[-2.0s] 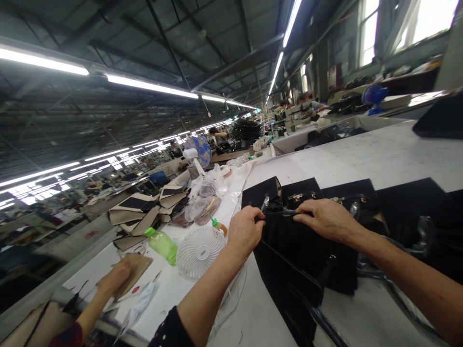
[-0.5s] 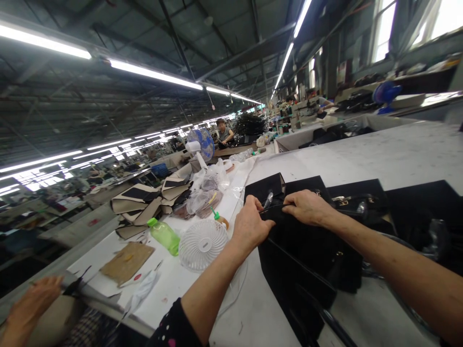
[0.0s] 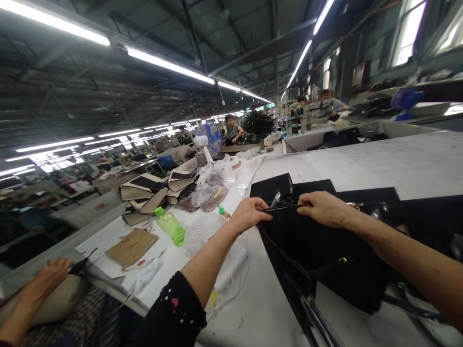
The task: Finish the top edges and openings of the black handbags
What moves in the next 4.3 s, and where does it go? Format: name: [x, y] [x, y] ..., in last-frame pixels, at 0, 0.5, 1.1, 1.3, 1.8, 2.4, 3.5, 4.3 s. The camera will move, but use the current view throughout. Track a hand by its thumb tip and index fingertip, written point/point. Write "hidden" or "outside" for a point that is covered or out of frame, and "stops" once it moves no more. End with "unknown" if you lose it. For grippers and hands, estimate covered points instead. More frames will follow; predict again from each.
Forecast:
black handbag with gold fittings: [317, 258] [319, 259] [320, 260] [322, 261] [325, 262] [324, 264] [322, 268] [322, 269]
left hand: [272, 220]/[270, 214] [273, 216]/[274, 214] [272, 217]/[273, 214] [277, 215]/[274, 213] [280, 210]/[278, 210] [280, 214]/[280, 213] [279, 218]/[281, 217] [277, 222]/[279, 216]
right hand: [300, 209]/[299, 212] [284, 207]/[288, 210] [274, 212]/[282, 214] [277, 211]/[283, 212] [287, 212]/[291, 213] [287, 213]/[291, 214] [278, 218]/[288, 220] [280, 215]/[285, 217]

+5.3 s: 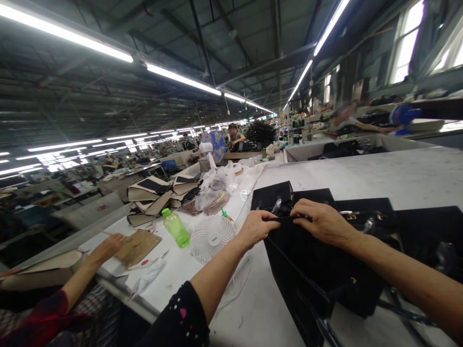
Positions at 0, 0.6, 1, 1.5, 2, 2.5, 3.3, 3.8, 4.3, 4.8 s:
left hand: [280, 225]/[280, 221] [281, 219]/[281, 219] [282, 216]/[282, 216] [283, 215]/[283, 215] stops
right hand: [296, 218]/[291, 219] [298, 216]/[295, 219] [309, 212]/[304, 213] [305, 215]/[302, 215] [295, 212]/[290, 210] [293, 209]/[291, 213] [301, 211]/[303, 217] [300, 213]/[292, 211] [296, 211]/[297, 218] [297, 214]/[299, 219]

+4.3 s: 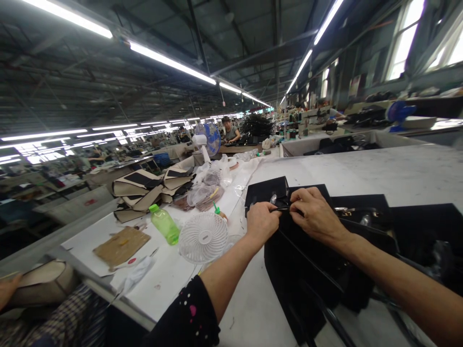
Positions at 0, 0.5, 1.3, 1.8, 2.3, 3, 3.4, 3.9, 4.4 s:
left hand: [280, 211]/[280, 211] [281, 213]/[280, 212] [277, 217]/[281, 214] [281, 212]/[278, 217] [280, 210]/[279, 215] [285, 214]/[284, 212] [281, 212]/[280, 217] [268, 229]/[269, 218] [268, 222]/[264, 219]
right hand: [293, 209]/[293, 216] [293, 211]/[295, 217] [288, 210]/[296, 216] [294, 211]/[295, 213] [298, 211]/[298, 207] [286, 211]/[291, 212] [309, 188]/[300, 191] [291, 213]/[302, 219] [276, 214]/[276, 212]

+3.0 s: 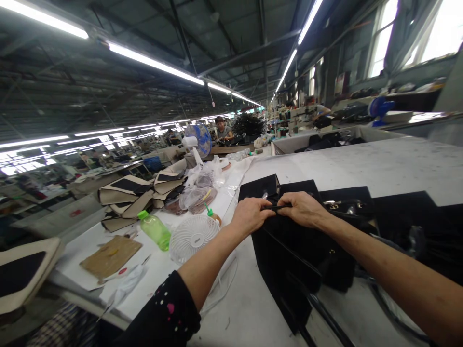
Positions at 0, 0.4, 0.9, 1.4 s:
left hand: [274, 212]/[273, 210] [270, 210]/[270, 215] [258, 228]/[259, 217] [258, 221]/[254, 219]
right hand: [275, 209]/[280, 209] [295, 185]/[287, 188] [280, 210]/[290, 216] [265, 212]/[266, 210]

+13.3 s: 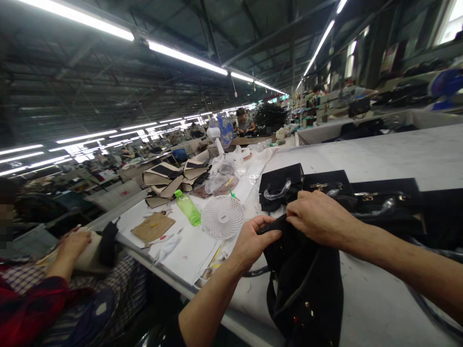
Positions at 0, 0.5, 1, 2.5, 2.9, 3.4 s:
black handbag with gold fittings: [304, 283] [304, 284] [306, 271] [309, 265] [323, 269] [327, 267]
left hand: [285, 234]/[279, 225] [286, 235]/[280, 225] [277, 219]/[279, 226] [296, 223]/[301, 210] [298, 226]/[310, 213] [298, 226]/[311, 211]
right hand: [290, 214]/[294, 222] [289, 212]/[295, 221] [314, 207]/[314, 211] [312, 211]/[305, 213] [315, 207]/[313, 207] [316, 201]/[314, 202]

